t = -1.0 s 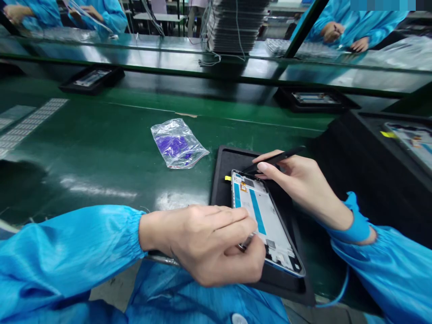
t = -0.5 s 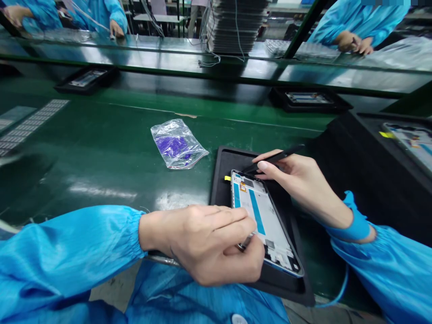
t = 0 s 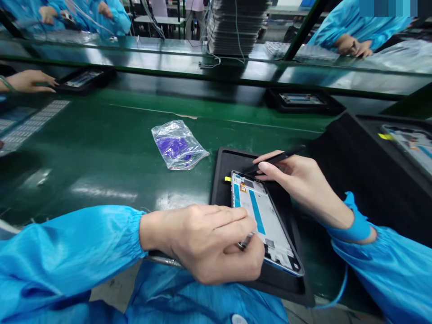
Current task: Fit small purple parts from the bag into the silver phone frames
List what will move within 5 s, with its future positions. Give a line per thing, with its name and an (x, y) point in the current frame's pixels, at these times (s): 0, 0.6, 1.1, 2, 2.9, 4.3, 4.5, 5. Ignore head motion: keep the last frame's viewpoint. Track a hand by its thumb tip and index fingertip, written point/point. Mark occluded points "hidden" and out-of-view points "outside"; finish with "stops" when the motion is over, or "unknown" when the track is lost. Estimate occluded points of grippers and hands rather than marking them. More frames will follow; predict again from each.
black tweezers: (273, 160) (272, 161) (276, 161) (281, 162) (291, 169) (389, 181) (387, 184) (385, 182)
black foam tray: (260, 224) (260, 224) (260, 224) (260, 224) (266, 230) (205, 97) (200, 87) (152, 76)
silver phone frame: (263, 221) (263, 221) (263, 223) (259, 225) (250, 217) (205, 96) (199, 81) (151, 75)
black foam tray: (304, 101) (304, 101) (304, 101) (304, 101) (304, 101) (304, 101) (304, 101) (282, 86)
silver phone frame: (302, 99) (302, 99) (302, 99) (302, 99) (302, 99) (302, 99) (302, 99) (281, 82)
left hand: (245, 240)/(252, 240) (244, 239)/(251, 239) (248, 250)/(255, 244) (264, 286)/(259, 250) (210, 213)/(204, 208) unknown
right hand: (257, 163)/(255, 164) (256, 163)/(253, 164) (259, 161)/(257, 163) (264, 162)/(259, 164) (276, 166)/(268, 164) (364, 174)/(334, 168) (360, 176)/(330, 171) (357, 174)/(333, 169)

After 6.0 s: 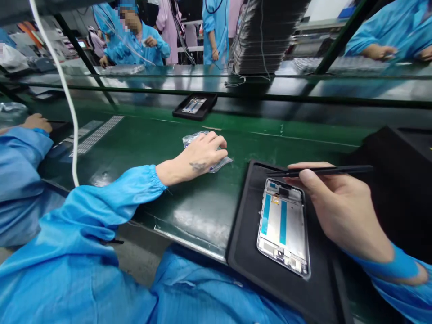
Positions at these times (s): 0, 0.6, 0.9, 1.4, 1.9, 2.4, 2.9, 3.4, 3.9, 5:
black tweezers: (320, 171) (322, 177) (320, 177) (321, 178) (322, 178) (324, 179) (322, 179) (324, 181) (306, 174) (291, 174)
small purple part: hidden hidden hidden hidden hidden hidden hidden (234, 160) (250, 180) (250, 182)
left hand: (220, 156)/(222, 159) (222, 163)/(221, 167) (219, 166)/(215, 170) (218, 159)/(213, 161) (220, 161)/(213, 163) (220, 161)/(214, 164) (219, 165)/(217, 166) (234, 163)/(231, 162) (253, 177)/(249, 178) (253, 180)/(250, 182)
right hand: (300, 168)/(291, 167) (299, 172)/(292, 173) (297, 173)/(289, 173) (297, 174)/(287, 175) (297, 174)/(287, 177) (298, 175)/(287, 178) (302, 176)/(289, 178) (306, 176)/(294, 177) (287, 169)/(278, 172) (279, 170)/(269, 173)

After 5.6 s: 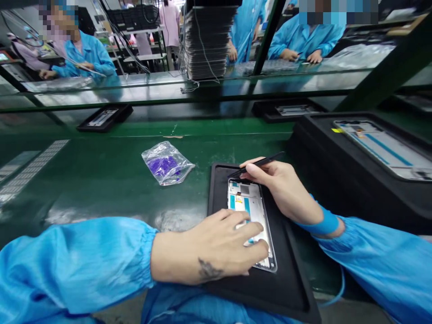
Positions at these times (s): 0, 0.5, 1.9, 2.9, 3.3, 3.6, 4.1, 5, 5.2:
black tweezers: (257, 165) (261, 162) (258, 171) (258, 170) (257, 168) (258, 168) (257, 170) (269, 163) (271, 162)
left hand: (251, 273)/(258, 247) (254, 261)/(261, 243) (253, 268)/(265, 245) (249, 265)/(262, 246) (249, 261)/(260, 241) (256, 254)/(259, 239) (254, 259)/(261, 242) (210, 225)/(204, 221) (205, 237)/(204, 230)
right hand: (245, 163)/(244, 166) (248, 163)/(246, 166) (244, 174)/(241, 175) (246, 171)/(243, 173) (245, 171)/(242, 173) (247, 171)/(243, 173) (247, 173)/(241, 174) (255, 164)/(250, 165) (259, 160)/(253, 162)

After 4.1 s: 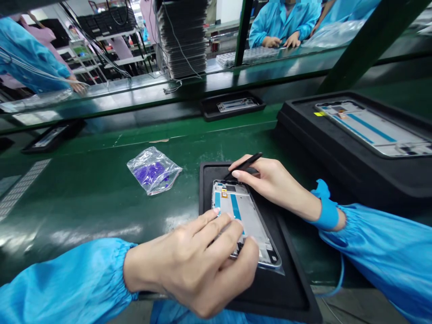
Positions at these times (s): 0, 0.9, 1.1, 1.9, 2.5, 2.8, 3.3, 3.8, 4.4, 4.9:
black tweezers: (243, 166) (253, 157) (256, 156) (299, 140) (288, 148) (288, 149) (316, 137) (291, 149) (256, 159) (255, 159)
black foam tray: (250, 236) (250, 236) (249, 238) (163, 125) (102, 131) (64, 135) stops
silver phone frame: (243, 222) (236, 228) (237, 229) (160, 122) (107, 128) (75, 131) stops
black foam tray: (232, 106) (232, 106) (232, 106) (232, 106) (232, 106) (232, 106) (221, 101) (242, 233) stops
silver phone frame: (236, 105) (236, 105) (236, 105) (236, 105) (236, 105) (236, 105) (224, 96) (239, 200) (243, 239) (243, 239)
left hand: (241, 266)/(249, 244) (200, 230)/(195, 226) (196, 243)/(196, 235) (144, 136)/(144, 128) unknown
right hand: (233, 171)/(228, 172) (239, 159)/(236, 161) (243, 155)/(239, 157) (278, 138)/(270, 136) (267, 147)/(259, 146) (267, 147)/(260, 147) (292, 136)/(282, 133) (268, 149)/(260, 146) (239, 163)/(238, 159) (239, 164)/(237, 160)

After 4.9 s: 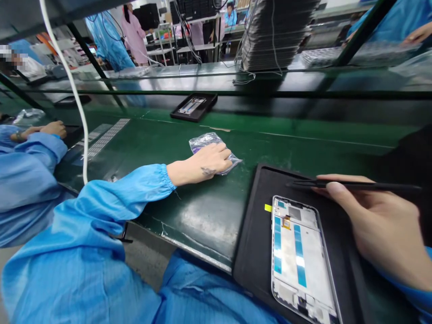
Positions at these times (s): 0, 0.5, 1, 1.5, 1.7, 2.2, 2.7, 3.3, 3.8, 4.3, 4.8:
black tweezers: (354, 185) (353, 187) (353, 188) (354, 188) (355, 187) (353, 189) (355, 190) (353, 189) (354, 190) (364, 191) (314, 183)
left hand: (216, 161)/(222, 167) (222, 164)/(223, 170) (227, 169)/(226, 173) (224, 162)/(224, 168) (223, 162)/(221, 167) (227, 164)/(224, 168) (271, 194)/(267, 195) (263, 183)/(257, 183) (263, 182)/(258, 184) (265, 187)/(262, 189) (269, 181)/(254, 193)
right hand: (326, 183)/(318, 178) (326, 183)/(317, 180) (327, 183)/(319, 181) (327, 184)/(316, 183) (327, 184)/(316, 185) (327, 185)/(317, 184) (330, 185)/(317, 183) (328, 185)/(317, 183) (327, 186)/(317, 182) (320, 185)/(310, 183) (285, 182)/(278, 181)

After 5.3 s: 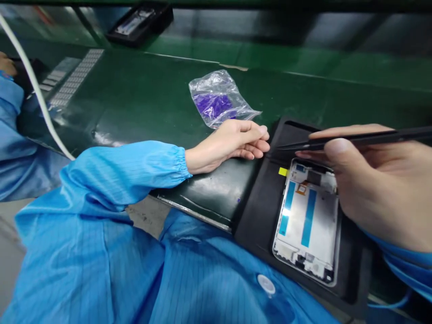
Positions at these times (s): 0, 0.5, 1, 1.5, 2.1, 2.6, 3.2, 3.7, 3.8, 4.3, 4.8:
black tweezers: (351, 140) (361, 139) (359, 142) outside (425, 174) (408, 167) (409, 155) (421, 159) (422, 160) (420, 162) outside
small purple part: hidden hidden hidden (304, 152) (296, 164) (296, 164) (297, 163) (301, 160) (300, 160) (300, 161) (336, 156)
left hand: (273, 126)/(266, 139) (249, 173)/(244, 181) (241, 194)/(237, 199) (307, 152)/(299, 155) (289, 162)/(298, 162) (291, 159)/(305, 161) (301, 166)/(302, 167) (298, 162)/(298, 167) (296, 161)/(298, 166) (297, 157)/(302, 161) (297, 295)/(305, 259)
right hand: (324, 136)/(311, 134) (316, 139)/(307, 135) (316, 140)/(307, 137) outside/(411, 128) (343, 166)/(335, 160) (340, 163)/(327, 161) (354, 154)/(342, 151) (360, 155)/(344, 152) (358, 155)/(343, 152) (360, 155)/(341, 155) (391, 146)/(368, 149)

